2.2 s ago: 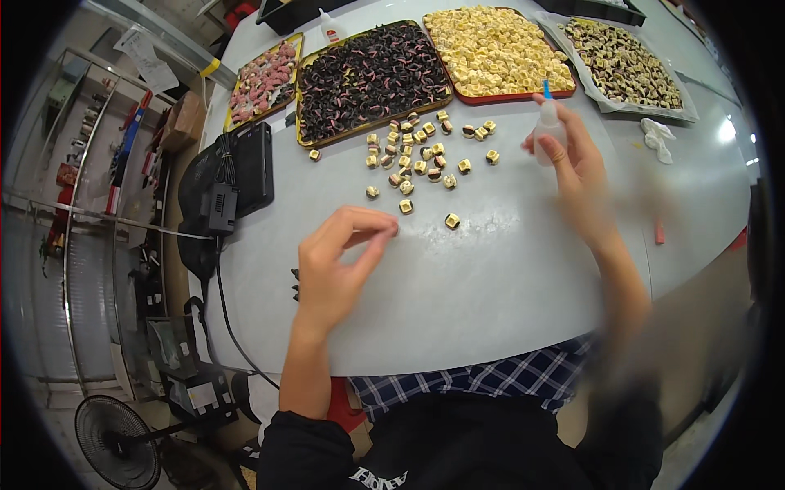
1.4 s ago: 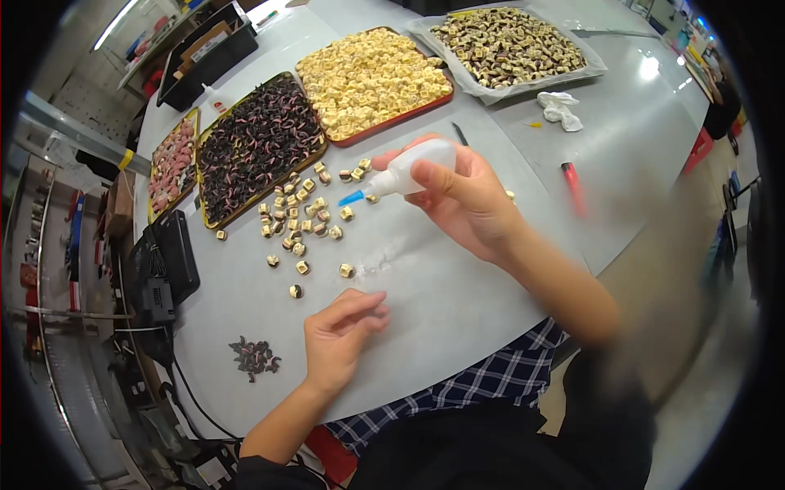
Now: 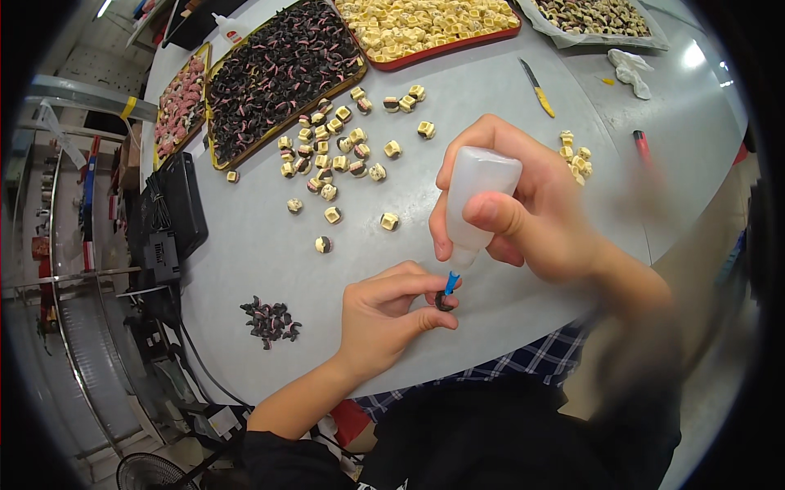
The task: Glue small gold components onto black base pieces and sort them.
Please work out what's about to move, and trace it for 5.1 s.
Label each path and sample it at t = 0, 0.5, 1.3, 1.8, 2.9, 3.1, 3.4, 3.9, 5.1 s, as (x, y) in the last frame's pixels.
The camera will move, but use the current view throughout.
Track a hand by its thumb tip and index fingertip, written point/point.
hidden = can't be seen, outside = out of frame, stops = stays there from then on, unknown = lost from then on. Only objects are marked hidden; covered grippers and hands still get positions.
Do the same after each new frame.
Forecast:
glue bottle with blue nozzle: (480, 202) (485, 201) (496, 194) (514, 74) (497, 99) stops
black curved piece: (443, 301) (442, 305) (439, 301) (432, 286) (398, 275) (402, 280) (406, 281) (421, 286) (390, 165)
pale gold component: hidden hidden hidden hidden (419, 252) (414, 272) (413, 279) (424, 293) (389, 160)
left hand: (451, 323)/(451, 281) (453, 325)/(453, 284) (451, 324)/(451, 280) (446, 311)/(446, 268) (420, 286)/(397, 252) (423, 289)/(400, 256) (424, 287)/(406, 251) (426, 287)/(417, 268) (258, 304)/(248, 291)
right hand: (469, 210)/(453, 182) (480, 211)/(456, 174) (494, 204)/(469, 163) (505, 80)/(519, 49) (431, 265)/(421, 243) (425, 281)/(413, 260) (419, 292)/(396, 269) (427, 304)/(418, 241) (448, 185)/(433, 175)

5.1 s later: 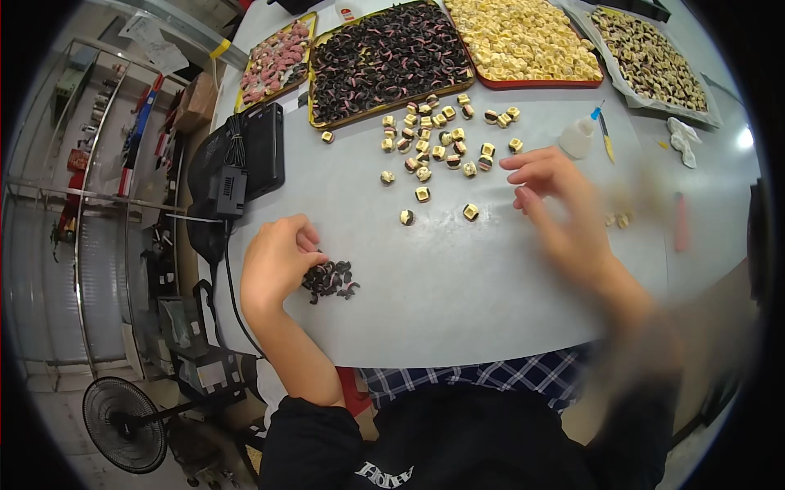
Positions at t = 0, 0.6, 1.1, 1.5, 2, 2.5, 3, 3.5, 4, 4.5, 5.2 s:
glue bottle with blue nozzle: (578, 137) (578, 137) (569, 134) (578, 166) (548, 210) (546, 214) (551, 210) (562, 199) (609, 113) (603, 138) (603, 138)
black curved piece: hidden (371, 225) (410, 235) (482, 274) (491, 281) (491, 283) (491, 281) (490, 280) (479, 264) (473, 259) (468, 241)
left hand: (316, 260)/(309, 245) (366, 230)/(364, 206) (404, 243)/(395, 216) (475, 288)/(444, 253) (487, 297)/(444, 260) (482, 306)/(450, 259) (486, 297)/(443, 260) (485, 299)/(442, 256) (470, 280)/(437, 246) (467, 273)/(437, 241) (466, 261)/(422, 238)
right hand: (528, 193)/(521, 181) (599, 138)/(623, 111) (564, 129)/(564, 109) (596, 142)/(565, 140) (546, 210)/(537, 197) (540, 223)/(534, 204) (549, 219)/(541, 195) (574, 202)/(555, 186) (613, 105)/(623, 93) (614, 185)/(634, 181) (497, 261)/(494, 241)

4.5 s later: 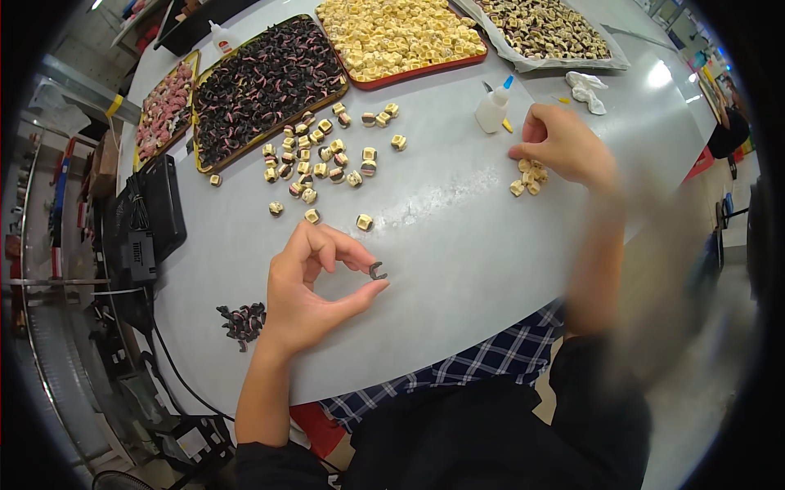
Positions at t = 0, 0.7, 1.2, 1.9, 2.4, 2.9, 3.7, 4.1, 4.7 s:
black curved piece: (375, 271) (362, 255) (364, 261) (374, 266) (389, 253) (376, 226) (359, 189) (359, 189) hidden
pale gold component: hidden (375, 256) (374, 258) (383, 264) (393, 259) (392, 277) (357, 185) (357, 185) hidden
black curved piece: hidden hidden hidden hidden hidden hidden hidden (252, 289) (255, 266)
left hand: (376, 286)/(333, 263) (369, 275)/(314, 265) (376, 276)/(315, 273) (379, 277)/(335, 292) (385, 271)/(369, 248) (380, 273)/(392, 251) (251, 313)/(246, 300) (250, 285)/(251, 274) (252, 251)/(254, 247)
right hand: (517, 153)/(539, 144) (400, 267)/(388, 248) (399, 257)/(390, 249) (399, 268)/(380, 235) (405, 264)/(405, 209) (400, 275)/(415, 217) (425, 172)/(417, 161) (502, 113)/(518, 91) (484, 96)/(515, 74)

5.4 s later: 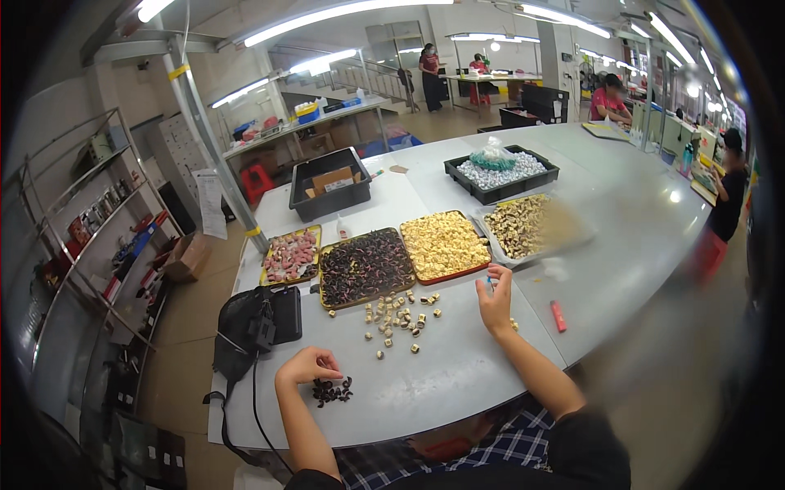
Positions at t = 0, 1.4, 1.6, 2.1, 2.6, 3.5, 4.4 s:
glue bottle with blue nozzle: (489, 290) (489, 290) (489, 290) (480, 292) (467, 288) (452, 312) (446, 324)
left hand: (339, 376)/(334, 373) (323, 376)/(317, 371) (319, 375)/(317, 371) (310, 359)/(311, 356) (423, 368)/(434, 370) (435, 380)/(436, 369) (435, 390)/(441, 375)
right hand: (479, 283)/(492, 271) (470, 286)/(485, 275) (467, 292)/(484, 278) (473, 300)/(482, 284) (465, 292)/(465, 280) (462, 303)/(451, 308) (454, 314)/(450, 321)

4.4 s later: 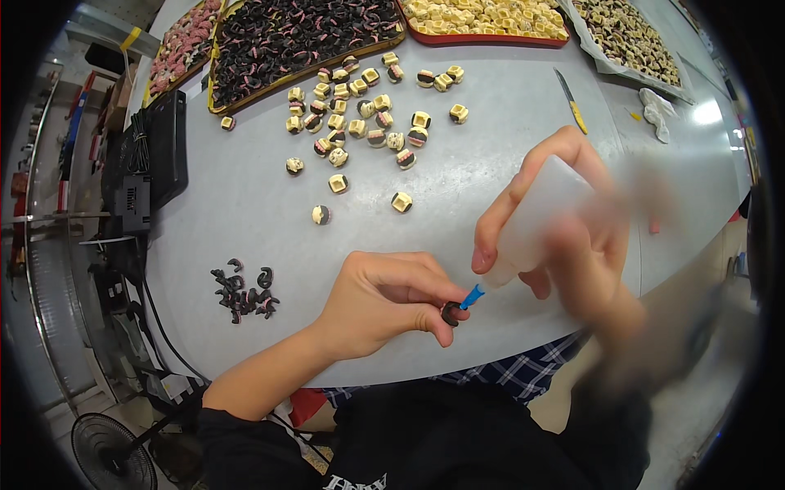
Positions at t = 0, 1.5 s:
glue bottle with blue nozzle: (537, 218) (632, 104)
black curved piece: (449, 314) (453, 298)
left hand: (445, 327)/(464, 297) (455, 325)/(469, 279)
right hand: (602, 224)/(529, 183) (633, 128)/(635, 81)

